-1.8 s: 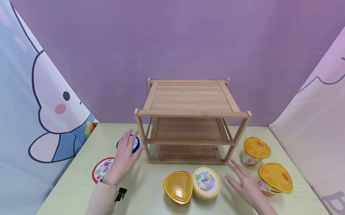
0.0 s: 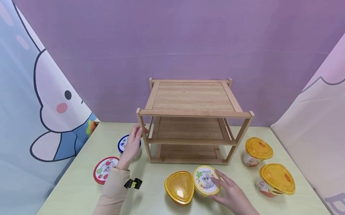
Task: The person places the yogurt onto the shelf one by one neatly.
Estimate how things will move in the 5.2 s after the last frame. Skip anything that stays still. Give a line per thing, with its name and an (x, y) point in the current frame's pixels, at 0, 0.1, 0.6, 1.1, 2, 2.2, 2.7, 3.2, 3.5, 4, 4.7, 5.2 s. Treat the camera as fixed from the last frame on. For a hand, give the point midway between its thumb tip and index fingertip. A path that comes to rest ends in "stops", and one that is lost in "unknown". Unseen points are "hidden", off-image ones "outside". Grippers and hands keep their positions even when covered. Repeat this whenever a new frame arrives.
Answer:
white yogurt cup with round yellow-rimmed lid: (206, 182) (206, 181) (206, 178) (206, 177) (206, 176) (206, 177) (206, 177) (206, 176) (208, 174) (210, 168) (209, 151) (204, 137)
right hand: (210, 189) (210, 188) (208, 186) (206, 184) (207, 181) (207, 182) (206, 182) (207, 182) (209, 179) (214, 172) (214, 155) (210, 139)

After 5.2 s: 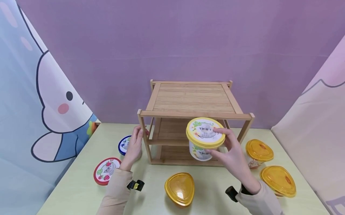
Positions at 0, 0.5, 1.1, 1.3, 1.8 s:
white yogurt cup with round yellow-rimmed lid: (204, 139) (196, 123) (181, 108) (177, 103) (169, 93)
right hand: (210, 141) (202, 123) (186, 105) (181, 99) (171, 87)

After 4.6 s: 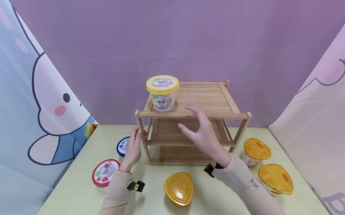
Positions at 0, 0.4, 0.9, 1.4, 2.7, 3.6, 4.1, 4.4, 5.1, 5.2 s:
yogurt cup with triangular orange lid: (178, 189) (178, 189) (178, 189) (178, 189) (178, 189) (176, 178) (175, 175) stops
right hand: (181, 116) (179, 136) (180, 157) (182, 171) (181, 194) (181, 184) (179, 182) (178, 182) stops

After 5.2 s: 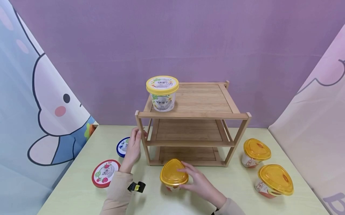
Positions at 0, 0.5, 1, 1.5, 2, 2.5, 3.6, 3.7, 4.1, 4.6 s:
right hand: (177, 180) (177, 179) (180, 176) (178, 173) (178, 175) (180, 176) (182, 178) (182, 177) (180, 170) (177, 170)

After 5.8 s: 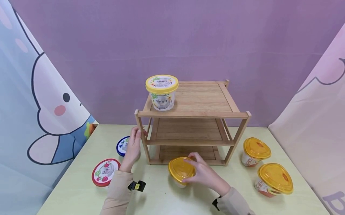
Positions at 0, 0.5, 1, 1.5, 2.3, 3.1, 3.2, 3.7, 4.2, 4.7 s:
yogurt cup with triangular orange lid: (182, 172) (182, 171) (181, 171) (179, 171) (179, 171) (179, 171) (179, 171) (183, 170) (189, 166) (198, 155)
right hand: (181, 171) (185, 172) (185, 175) (182, 177) (180, 174) (180, 175) (180, 175) (184, 173) (191, 169) (201, 158)

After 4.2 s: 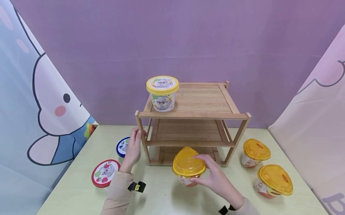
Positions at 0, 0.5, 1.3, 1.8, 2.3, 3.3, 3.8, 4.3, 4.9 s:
yogurt cup with triangular orange lid: (189, 167) (198, 156) (215, 130) (229, 111) (230, 96) (225, 90) stops
right hand: (191, 170) (201, 159) (220, 129) (237, 106) (236, 89) (230, 83) (230, 83) (231, 82) (237, 86)

